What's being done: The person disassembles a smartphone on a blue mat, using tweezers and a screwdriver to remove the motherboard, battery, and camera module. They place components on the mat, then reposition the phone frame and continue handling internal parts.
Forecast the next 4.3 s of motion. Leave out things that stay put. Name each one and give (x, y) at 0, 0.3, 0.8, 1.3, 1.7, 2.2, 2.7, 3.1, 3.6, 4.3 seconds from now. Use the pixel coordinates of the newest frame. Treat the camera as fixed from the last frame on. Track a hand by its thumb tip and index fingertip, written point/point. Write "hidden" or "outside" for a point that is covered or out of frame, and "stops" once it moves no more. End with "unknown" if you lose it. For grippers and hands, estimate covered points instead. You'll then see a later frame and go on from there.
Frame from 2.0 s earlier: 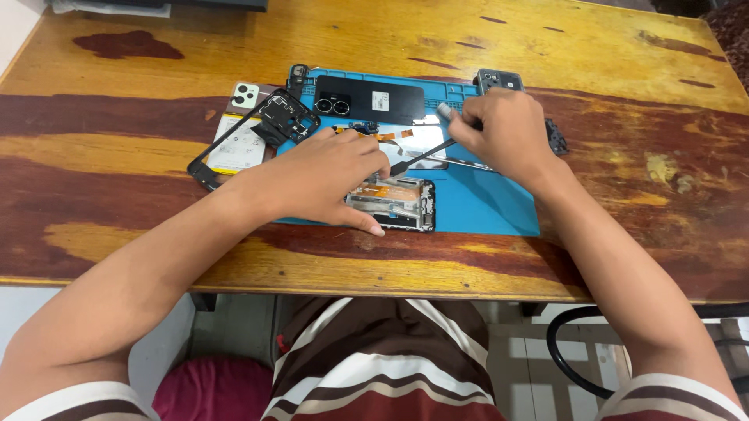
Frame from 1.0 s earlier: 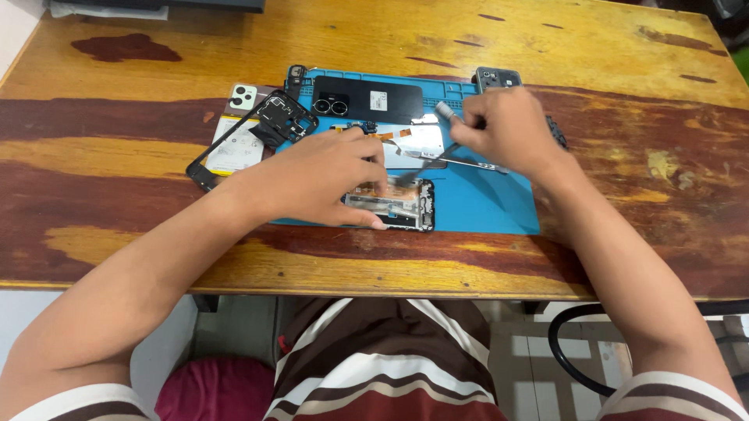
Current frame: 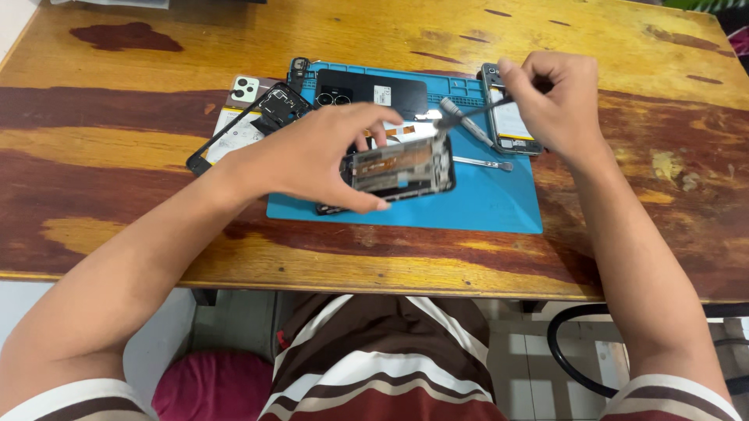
smartphone chassis with motherboard: (384, 174) (386, 131) (396, 146) (377, 170) (361, 177) (372, 186) (380, 188) stops
black cleaning brush: (491, 106) (484, 78) (419, 133) (394, 158) (375, 169) (387, 168) (435, 131) (435, 135) (436, 139) (445, 115)
left hand: (380, 209)/(400, 122) (377, 185)/(402, 102) (384, 192)/(401, 114) (348, 158)/(370, 139) (321, 219)/(361, 130) (357, 229)/(386, 144) (398, 237)/(431, 166) (396, 224)/(426, 175) (398, 222)/(434, 164) (401, 230)/(430, 144)
right hand: (505, 63)/(523, 100) (510, 70)/(501, 93) (433, 207)/(429, 140) (413, 222)/(412, 160) (394, 221)/(394, 152) (405, 223)/(399, 157) (437, 163)/(439, 119) (437, 154)/(439, 117) (437, 154)/(440, 116) (450, 110)/(456, 103)

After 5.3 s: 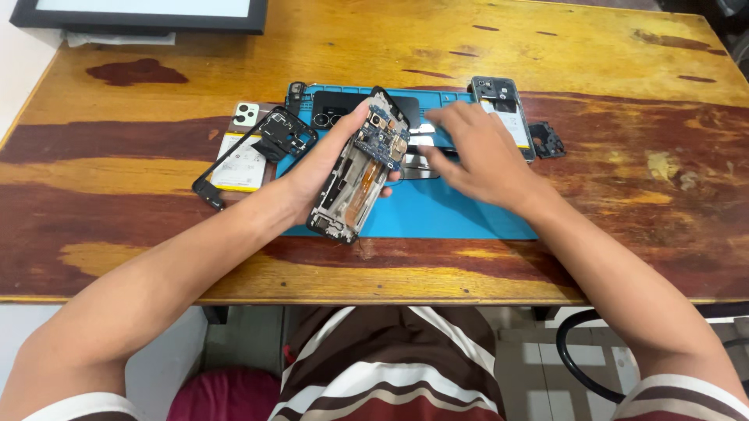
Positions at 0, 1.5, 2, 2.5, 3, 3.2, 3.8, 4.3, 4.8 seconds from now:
smartphone chassis with motherboard: (359, 166) (378, 180) (377, 180) (370, 181) (368, 193) (366, 194) (365, 188) (347, 164) (300, 108)
black cleaning brush: (431, 149) (406, 152) stops
left hand: (362, 102)/(402, 139) (385, 134)/(407, 155) (393, 166)/(408, 155) (392, 159)/(407, 154) (390, 154)/(401, 161) (389, 154)/(399, 164) (390, 150)/(400, 145) (363, 117)/(370, 121) (287, 49)/(302, 52)
right hand: (422, 151)/(428, 115) (399, 175)/(417, 123) (404, 172)/(419, 124) (402, 174)/(405, 127) (413, 156)/(419, 167) (411, 156)/(428, 173) (428, 137)/(423, 164) (436, 129)/(435, 130) (468, 101)/(477, 104)

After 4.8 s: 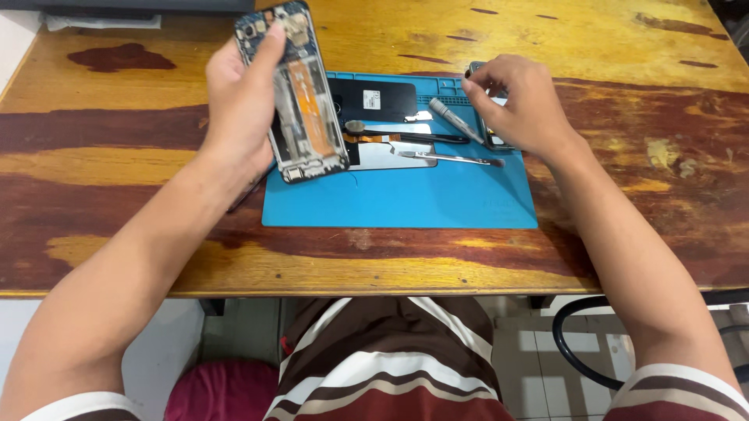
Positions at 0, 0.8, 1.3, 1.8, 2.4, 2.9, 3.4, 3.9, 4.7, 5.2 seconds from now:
smartphone chassis with motherboard: (291, 94) (363, 130) (399, 159) (382, 187) (395, 157) (401, 171) (393, 164) (382, 194) (395, 191) (398, 196)
left hand: (276, 31)/(292, 34) (340, 90)/(327, 75) (345, 163)/(336, 145) (335, 204)/(334, 183) (356, 163)/(357, 139) (368, 163)/(369, 149) (376, 177)/(375, 158) (354, 212)/(365, 188) (351, 234)/(351, 203) (357, 221)/(364, 190)
right hand: (467, 85)/(476, 88) (395, 170)/(411, 171) (439, 174)/(453, 162) (415, 216)/(429, 191) (410, 174)/(414, 129) (378, 204)/(392, 135) (388, 181)/(416, 151) (389, 206)/(401, 174) (397, 234)/(387, 178) (451, 141)/(440, 125)

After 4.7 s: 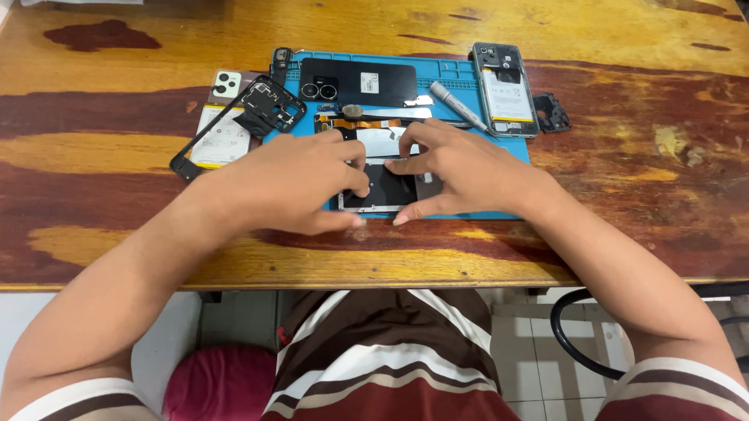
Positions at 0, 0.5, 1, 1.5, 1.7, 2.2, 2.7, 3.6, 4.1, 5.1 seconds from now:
thin metal pry tool: (455, 148) (449, 149) (453, 146) (438, 106) (434, 121) (432, 157) (410, 172) (404, 168) (402, 165) (410, 163)
left hand: (355, 229)/(354, 196) (360, 216)/(368, 183) (361, 223)/(376, 169) (358, 147)/(365, 120) (366, 142)/(379, 106) (363, 135)/(366, 127) (345, 153)/(353, 147) (341, 227)/(346, 159) (341, 226)/(337, 160) (354, 225)/(349, 160)
right hand: (402, 230)/(391, 171) (459, 133)/(447, 116) (469, 162)/(462, 141) (461, 125)/(440, 121) (456, 131)/(417, 117) (407, 169)/(396, 149) (404, 182)/(386, 173) (401, 179)/(382, 168) (398, 175)/(383, 163) (406, 170)/(405, 166)

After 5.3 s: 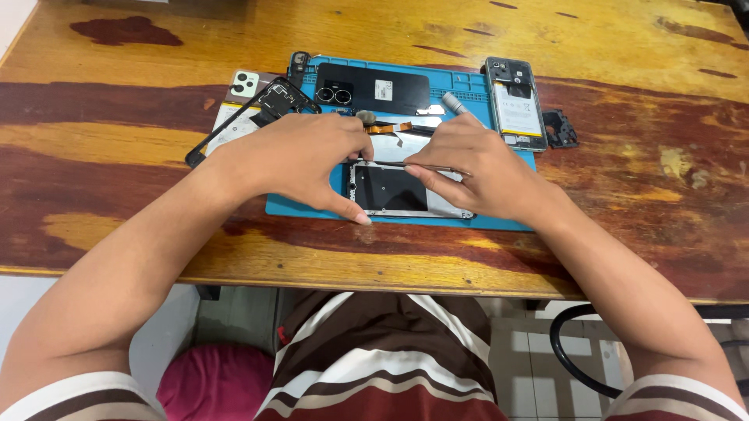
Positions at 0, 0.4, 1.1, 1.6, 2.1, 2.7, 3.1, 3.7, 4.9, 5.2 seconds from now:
thin metal pry tool: (421, 166) (430, 166) (434, 167) (438, 166) (441, 167) (450, 164) (460, 158) (481, 151) (515, 139) (514, 138)
right hand: (415, 174)/(413, 170) (419, 175)/(415, 168) (422, 179)/(416, 167) (426, 178)/(420, 165) (428, 177)/(421, 165) (438, 175)/(428, 164) (450, 171)/(437, 159) (479, 161)/(467, 151) (516, 147)/(509, 138) (517, 143)/(509, 137)

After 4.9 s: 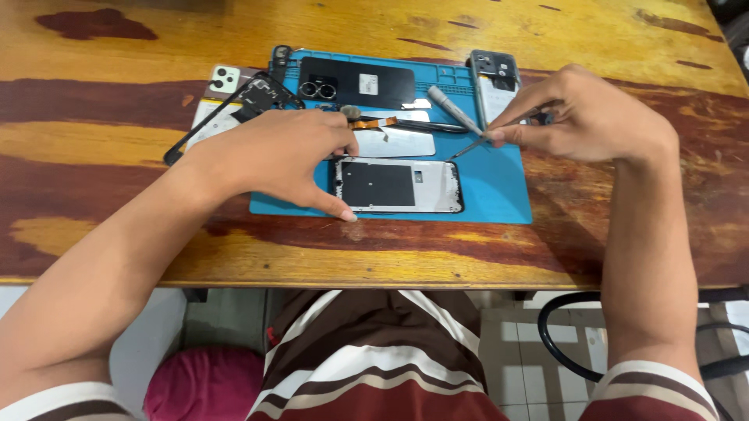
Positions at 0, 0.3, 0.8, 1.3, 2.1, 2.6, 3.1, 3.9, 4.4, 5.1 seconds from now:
smartphone chassis with motherboard: (397, 186) (398, 185) (398, 185) (397, 185) (397, 188) (394, 187) (402, 115) (405, 121) (407, 119) (399, 109)
thin metal pry tool: (501, 132) (500, 131) (497, 130) (497, 130) (490, 92) (503, 89) (451, 86) (447, 106) (449, 105) (447, 87)
left hand: (346, 219)/(345, 155) (346, 219)/(351, 151) (345, 219)/(348, 151) (344, 219)/(347, 151) (400, 227)/(375, 161) (403, 218)/(385, 160) (394, 172)/(387, 120) (394, 177)/(391, 122) (395, 175)/(393, 120) (390, 164)/(386, 112)
right hand: (502, 140)/(495, 131) (503, 136)/(494, 130) (497, 135)/(492, 129) (497, 135)/(494, 128) (477, 90)/(471, 95) (490, 84)/(479, 93) (446, 102)/(441, 71) (439, 116)/(426, 84) (445, 116)/(425, 82) (453, 99)/(442, 75)

